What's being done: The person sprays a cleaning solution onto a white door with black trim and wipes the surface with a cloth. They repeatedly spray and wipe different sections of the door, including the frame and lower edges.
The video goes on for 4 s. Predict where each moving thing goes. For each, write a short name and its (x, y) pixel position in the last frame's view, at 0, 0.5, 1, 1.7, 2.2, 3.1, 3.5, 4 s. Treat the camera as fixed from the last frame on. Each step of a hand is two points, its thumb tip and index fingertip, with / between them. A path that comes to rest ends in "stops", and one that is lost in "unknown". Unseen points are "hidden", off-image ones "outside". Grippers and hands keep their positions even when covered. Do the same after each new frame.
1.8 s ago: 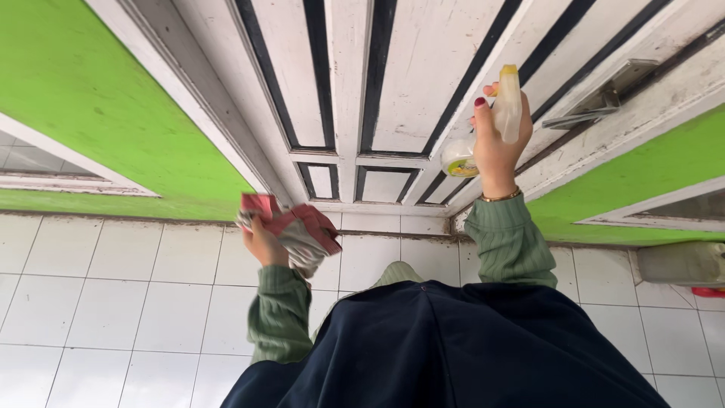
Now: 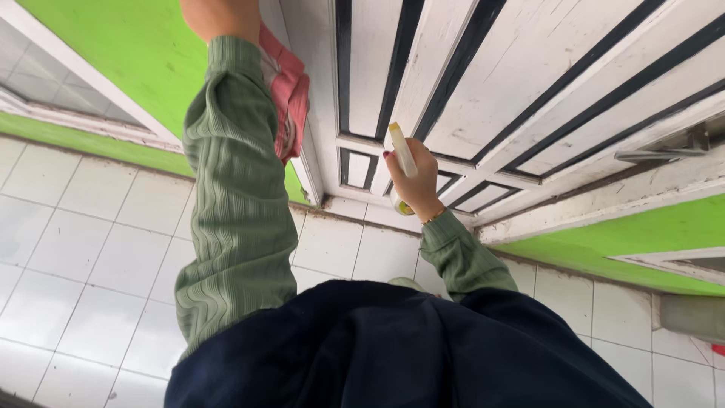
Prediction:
clear spray bottle with yellow nozzle: (403, 168) (418, 206) (436, 176) (561, 24) (585, 136) (615, 144) (632, 187) (594, 244)
pink and white cloth: hidden hidden (284, 96) (276, 64) (276, 74) (479, 247) (477, 254) (500, 315)
right hand: (389, 154)/(393, 149) (405, 197)/(410, 193) (423, 162)/(432, 148) outside (589, 103)/(614, 77) (663, 92)/(673, 68) (673, 149)/(722, 122) (611, 215)/(640, 192)

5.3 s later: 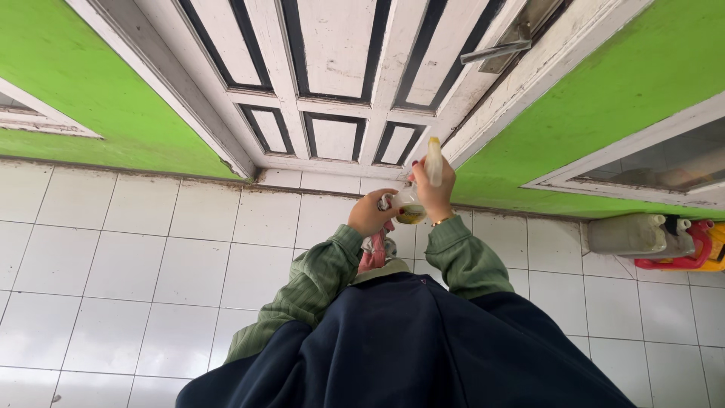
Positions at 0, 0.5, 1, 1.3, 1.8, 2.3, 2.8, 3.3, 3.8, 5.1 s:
clear spray bottle with yellow nozzle: (421, 185) (432, 199) (402, 191) (381, 192) (300, 153) (239, 146) (192, 108) (178, 75) (270, 187) (397, 209)
pink and white cloth: (376, 244) (367, 239) (365, 250) (355, 256) (294, 231) (219, 215) (198, 202) (122, 120) (243, 241) (335, 234)
left hand: (400, 213)/(395, 190) (387, 202)/(380, 190) (377, 212)/(367, 197) (363, 217)/(353, 202) (301, 195)/(292, 174) (246, 188)/(239, 165) (206, 151)/(192, 131) (186, 122)/(172, 96) (259, 220)/(259, 210) (375, 235)/(376, 216)
right hand: (417, 162)/(419, 163) (425, 176)/(426, 178) (386, 167)/(392, 171) (363, 170)/(369, 173) (278, 132)/(284, 127) (205, 125)/(216, 126) (164, 95)/(163, 77) (148, 49)/(158, 50) (257, 160)/(263, 160) (397, 181)/(398, 180)

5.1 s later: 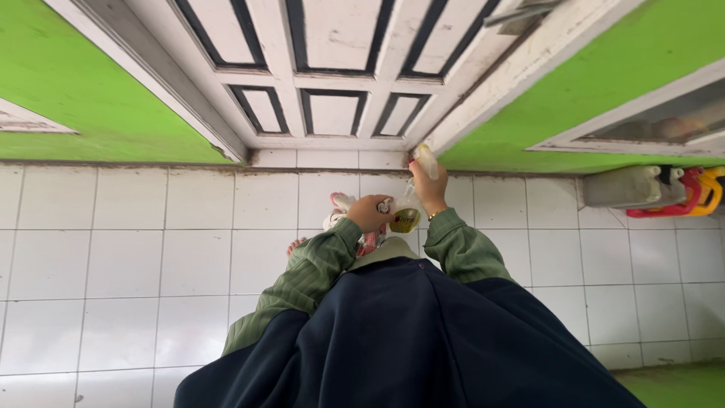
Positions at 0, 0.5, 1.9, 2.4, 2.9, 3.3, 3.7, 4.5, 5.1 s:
clear spray bottle with yellow nozzle: (415, 190) (444, 183) (500, 161) (466, 192) (421, 184) (378, 180) (381, 180) (350, 193) (320, 184)
pink and white cloth: (351, 221) (400, 234) (390, 239) (381, 242) (333, 210) (305, 191) (309, 187) (303, 197) (299, 208)
left hand: (393, 219)/(391, 198) (421, 214)/(421, 192) (405, 206)/(397, 191) (383, 207)/(375, 195) (321, 193)/(312, 181) (300, 185)/(295, 177) (309, 176)/(306, 170) (331, 195)/(328, 184) (333, 205)/(329, 204)
right hand: (414, 162)/(414, 160) (443, 166)/(465, 133) (516, 121)/(529, 102) (473, 154)/(476, 139) (421, 164)/(428, 149) (376, 167)/(380, 156) (383, 165)/(388, 157) (346, 190)/(346, 180) (315, 183)/(312, 174)

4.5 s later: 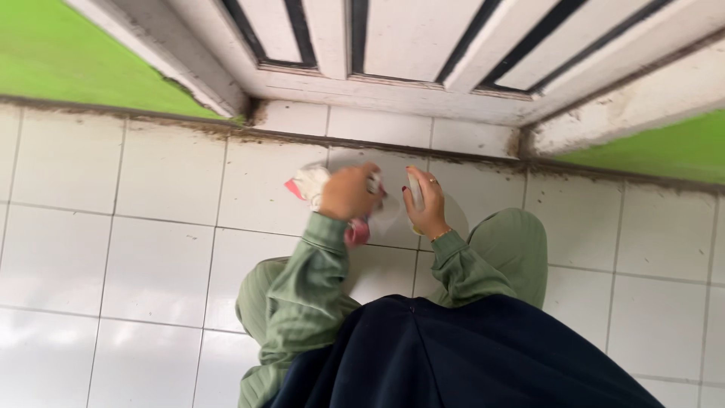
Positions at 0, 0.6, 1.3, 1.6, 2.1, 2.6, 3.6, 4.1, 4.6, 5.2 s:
clear spray bottle with yellow nozzle: (416, 195) (360, 171) (309, 153) (301, 155) (292, 139) (307, 131) (316, 137) (320, 149) (375, 158) (407, 172)
pink and white cloth: (322, 195) (312, 215) (304, 242) (304, 245) (300, 238) (322, 217) (333, 232) (290, 240) (299, 220) (322, 210)
left hand: (380, 198)/(375, 172) (382, 219)/(372, 213) (367, 231)/(352, 222) (372, 238)/(356, 223) (373, 226)/(355, 211) (387, 228)/(380, 209) (339, 175)/(309, 159) (337, 183)/(320, 158) (374, 192)/(356, 167) (401, 201)/(386, 203)
right hand: (409, 187)/(411, 168) (349, 168)/(345, 149) (297, 146)/(287, 128) (275, 132)/(267, 119) (273, 124)/(262, 110) (289, 113)/(279, 91) (289, 154)/(293, 126) (291, 185)/(292, 122) (345, 159)/(356, 144) (383, 168)/(390, 162)

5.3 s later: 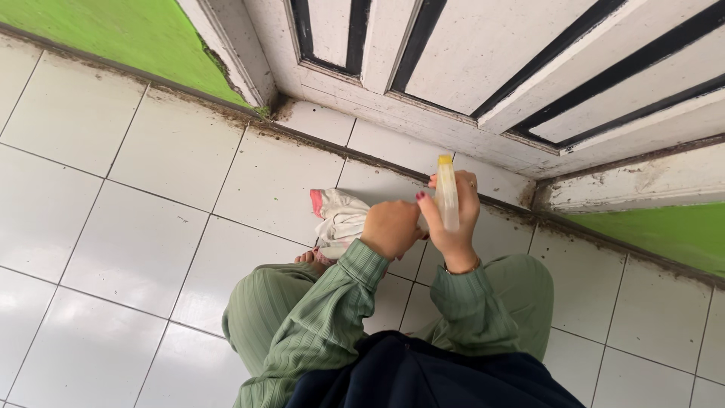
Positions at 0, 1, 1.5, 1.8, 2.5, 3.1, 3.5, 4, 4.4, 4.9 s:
clear spray bottle with yellow nozzle: (443, 202) (463, 219) (478, 226) (471, 233) (504, 239) (501, 245) (444, 213) (391, 198) (337, 158) (335, 125)
pink and white cloth: (341, 220) (352, 222) (354, 217) (354, 220) (359, 221) (361, 220) (354, 220) (336, 228) (321, 233) (324, 230)
left hand: (426, 234)/(408, 233) (431, 249)/(426, 231) (424, 249)/(416, 231) (430, 249)/(424, 236) (440, 243)/(435, 239) (440, 246)/(434, 240) (432, 247)/(425, 236) (398, 257)/(392, 247) (383, 258)/(375, 252) (387, 260)/(383, 247)
right hand: (420, 195)/(434, 179) (451, 204)/(487, 175) (493, 201)/(506, 184) (517, 206)/(512, 194) (560, 219)/(557, 213) (555, 227)/(558, 223) (446, 196)/(449, 184) (385, 185)/(384, 172) (325, 141)/(318, 127) (320, 101)/(313, 91)

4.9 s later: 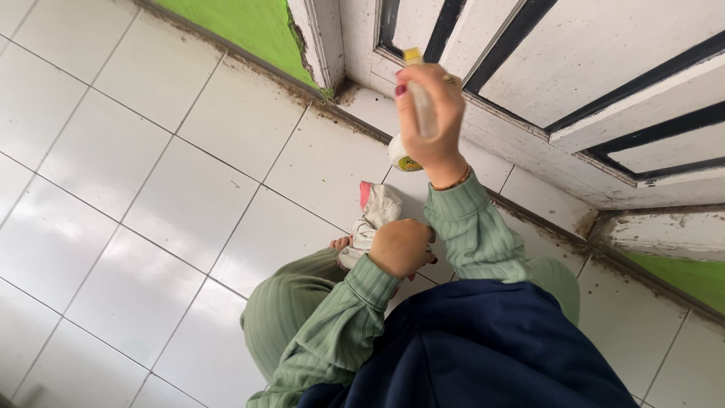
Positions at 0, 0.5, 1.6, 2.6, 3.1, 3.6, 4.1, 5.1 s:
clear spray bottle with yellow nozzle: (415, 113) (446, 126) (533, 176) (545, 225) (570, 253) (586, 267) (614, 293) outside
pink and white cloth: (374, 218) (406, 263) (459, 261) (437, 226) (450, 226) (460, 232) (470, 237) (486, 246)
left hand: (432, 260)/(430, 246) (439, 199)/(365, 153) (509, 217)/(502, 178) (496, 247)/(500, 214) (519, 278)/(531, 238) (531, 295)/(540, 257) (556, 306)/(574, 272) (573, 269)/(574, 241)
right hand: (404, 87)/(401, 76) (424, 113)/(446, 66) (516, 172)/(542, 146) (531, 207)/(550, 208) (569, 233)/(638, 220) (595, 247)/(652, 232) (646, 277)/(689, 276) outside

